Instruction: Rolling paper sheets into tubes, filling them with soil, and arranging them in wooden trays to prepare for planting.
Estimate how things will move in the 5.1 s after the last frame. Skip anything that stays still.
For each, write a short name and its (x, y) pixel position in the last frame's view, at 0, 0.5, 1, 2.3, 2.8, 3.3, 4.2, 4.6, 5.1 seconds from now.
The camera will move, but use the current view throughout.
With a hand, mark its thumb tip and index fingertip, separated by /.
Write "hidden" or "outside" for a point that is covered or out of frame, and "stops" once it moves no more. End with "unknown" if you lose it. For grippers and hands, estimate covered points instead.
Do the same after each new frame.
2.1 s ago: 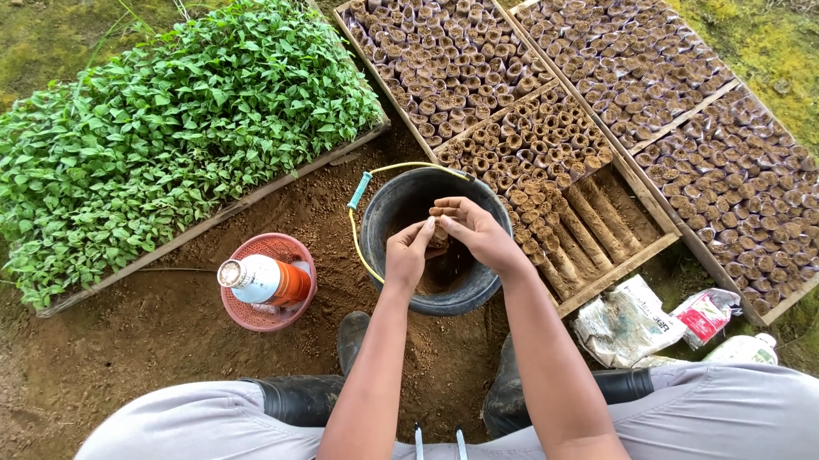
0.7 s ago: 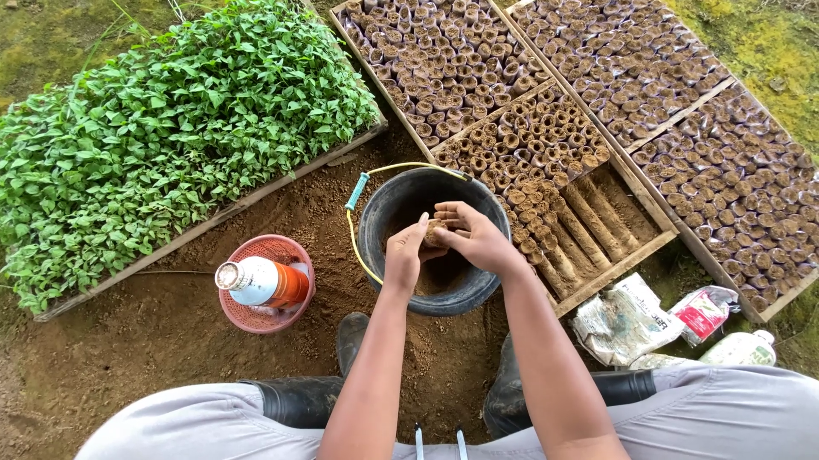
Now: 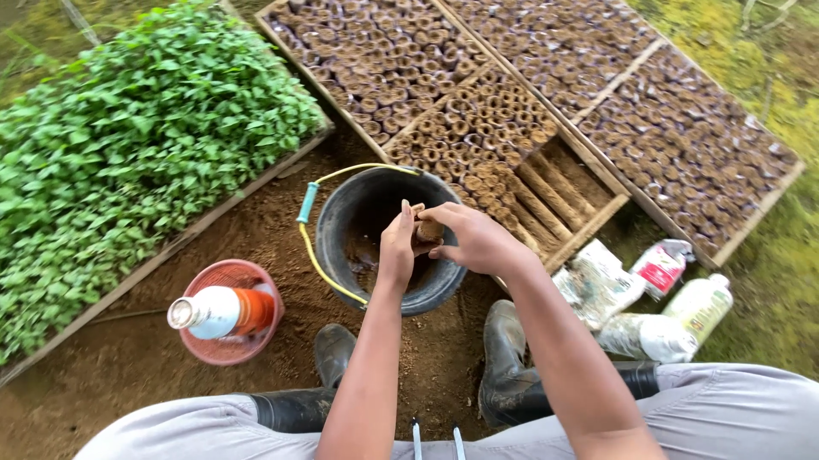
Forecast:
small soil-filled tube: (429, 230) (502, 224) (528, 237) (529, 167) (521, 160) (519, 161) hidden hidden hidden
left hand: (407, 203)/(425, 206) (501, 196)/(491, 193) (488, 250)/(453, 224) (485, 239)/(440, 214) (488, 238)/(442, 212) (485, 239)/(440, 215) (392, 262)/(377, 249) (377, 270)/(378, 271) (381, 267)/(381, 267)
right hand: (430, 257)/(425, 217) (501, 238)/(500, 217) (520, 243)/(528, 236) (531, 164)/(537, 164) (527, 162)/(535, 164) (527, 168)/(535, 171) (397, 207)/(394, 213) (375, 247)/(371, 242) (386, 236)/(382, 227)

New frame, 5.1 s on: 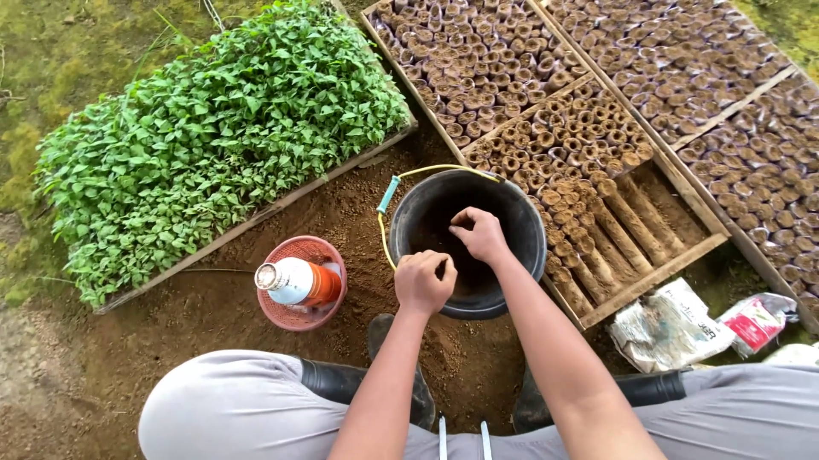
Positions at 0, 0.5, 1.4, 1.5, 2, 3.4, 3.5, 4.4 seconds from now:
small purple-white planting tube: hidden hidden (464, 226) (460, 227) (422, 231) (447, 231) (452, 233) (476, 213)
left hand: (449, 261)/(449, 261) (431, 252)/(424, 234) (460, 229)/(449, 222) (456, 230)/(445, 223) (417, 223)/(416, 220) (444, 228)/(435, 219) (449, 228)/(439, 215) (484, 235)/(476, 223)
right hand: (455, 232)/(453, 223) (450, 249)/(446, 245) (473, 230)/(483, 206) (463, 233)/(470, 209) (448, 229)/(446, 220) (455, 219)/(453, 215) (458, 222)/(460, 210) (488, 204)/(492, 193)

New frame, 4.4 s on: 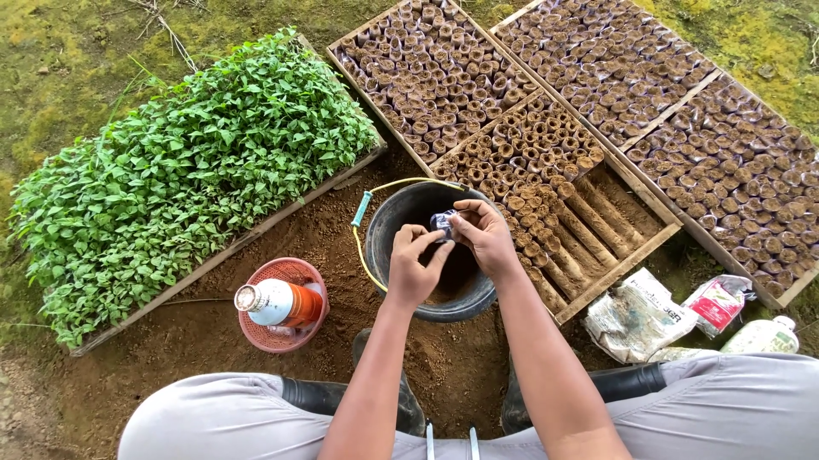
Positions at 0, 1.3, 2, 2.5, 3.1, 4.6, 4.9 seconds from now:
small purple-white planting tube: (443, 225) (443, 235) (413, 234) (412, 235) (410, 233) (433, 254) (434, 252)
left hand: (451, 244)/(443, 234) (456, 261)/(443, 248) (410, 264)/(417, 243) (414, 265)/(417, 244) (410, 263)/(416, 243) (435, 284)/(438, 268) (435, 284)/(438, 266)
right hand: (454, 216)/(457, 205) (453, 219)/(457, 212) (425, 290)/(423, 291) (422, 302)/(424, 300) (444, 281)/(447, 269) (439, 257)/(433, 247) (450, 250)/(436, 252)

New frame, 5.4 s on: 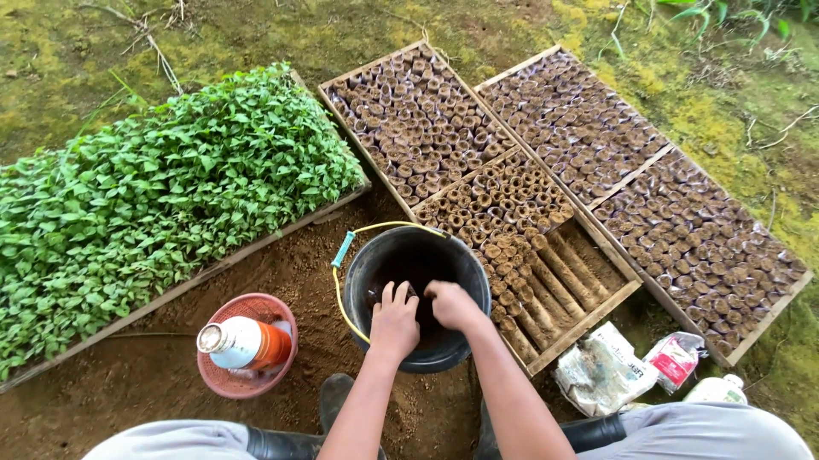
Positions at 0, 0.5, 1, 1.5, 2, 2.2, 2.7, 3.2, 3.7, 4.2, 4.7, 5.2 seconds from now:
small purple-white planting tube: (409, 291) (409, 289) (418, 279) (421, 278) (432, 282) (432, 283) (428, 272) (408, 263) (422, 280) stops
left hand: (410, 324)/(413, 302) (410, 319)/(415, 297) (415, 312)/(419, 290) (418, 313)/(423, 291) (434, 307)/(429, 291) (441, 304)/(432, 288) (448, 286)/(420, 252) (419, 268)/(413, 251) (432, 292)/(421, 266) (433, 293)/(427, 269) (436, 299)/(427, 273) (439, 301)/(427, 271)
right hand: (438, 299)/(426, 299) (416, 341)/(419, 339) (432, 285)/(426, 277) (434, 285)/(424, 288) (438, 273)/(427, 266) (432, 273)/(424, 265) (433, 268)/(427, 256) (435, 256)/(430, 247) (422, 294)/(419, 277) (425, 298)/(428, 274) (423, 304)/(426, 287) (416, 306)/(417, 282)

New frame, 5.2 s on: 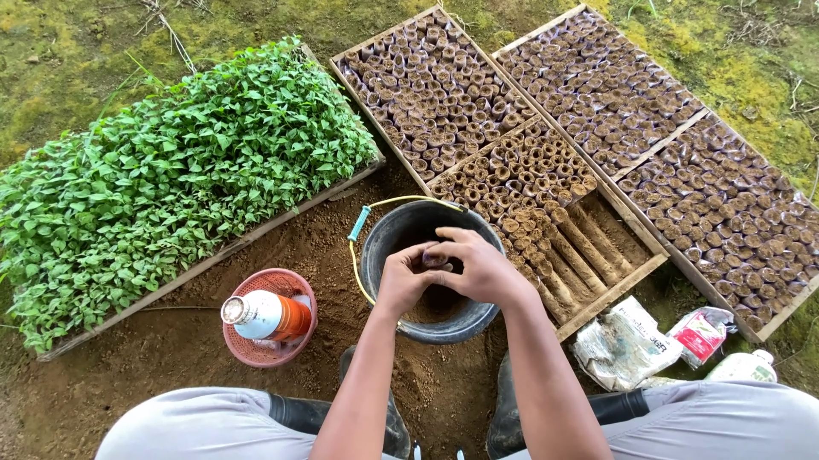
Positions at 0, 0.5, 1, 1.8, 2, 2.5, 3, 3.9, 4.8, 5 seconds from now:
small purple-white planting tube: (435, 258) (430, 253) (432, 253) (434, 252) (438, 255) (453, 263) (453, 263) (450, 260) (435, 259) (433, 259)
left hand: (451, 274)/(439, 245) (444, 264)/(434, 237) (446, 266)/(436, 239) (449, 262)/(433, 234) (453, 267)/(439, 241) (464, 277)/(456, 251) (462, 278)/(460, 253) (456, 275)/(456, 250) (434, 244)/(435, 244) (433, 249)/(434, 246)
right hand: (427, 278)/(428, 255) (450, 268)/(451, 269) (437, 308)/(444, 310) (477, 229)/(459, 247) (515, 205)/(489, 218) (521, 201)/(489, 221) (516, 204)/(486, 232) (512, 202)/(488, 237) (455, 242)/(451, 260) (446, 278)/(444, 282)

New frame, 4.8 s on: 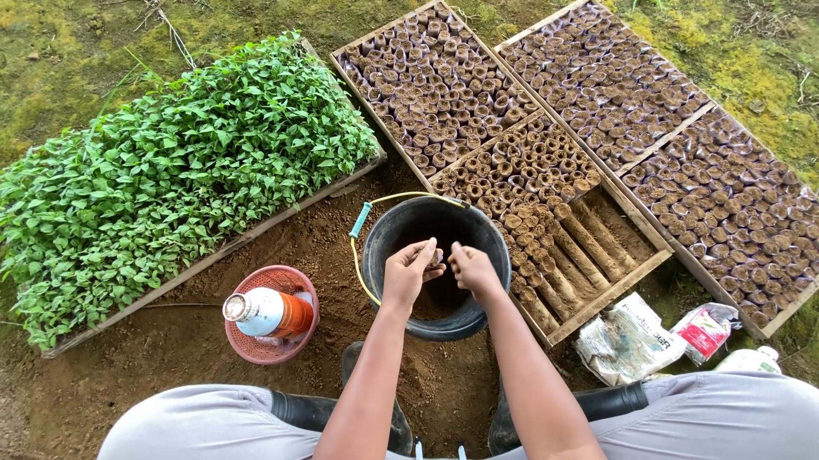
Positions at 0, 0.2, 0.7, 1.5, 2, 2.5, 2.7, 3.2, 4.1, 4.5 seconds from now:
left hand: (434, 244)/(435, 244) (433, 248)/(434, 245) (437, 252)/(434, 243) (456, 268)/(438, 239) (463, 278)/(456, 251) (458, 277)/(451, 251) (458, 278)/(449, 252) (451, 272)/(441, 241) (447, 270)/(439, 240) (454, 263)/(443, 237)
right hand: (456, 241)/(451, 259) (446, 277)/(444, 281) (421, 319)/(432, 318) (497, 210)/(487, 229) (481, 205)/(472, 241) (470, 212)/(461, 246) (476, 213)/(462, 245) (439, 237)/(432, 232) (429, 252)/(429, 230) (443, 235)/(436, 224)

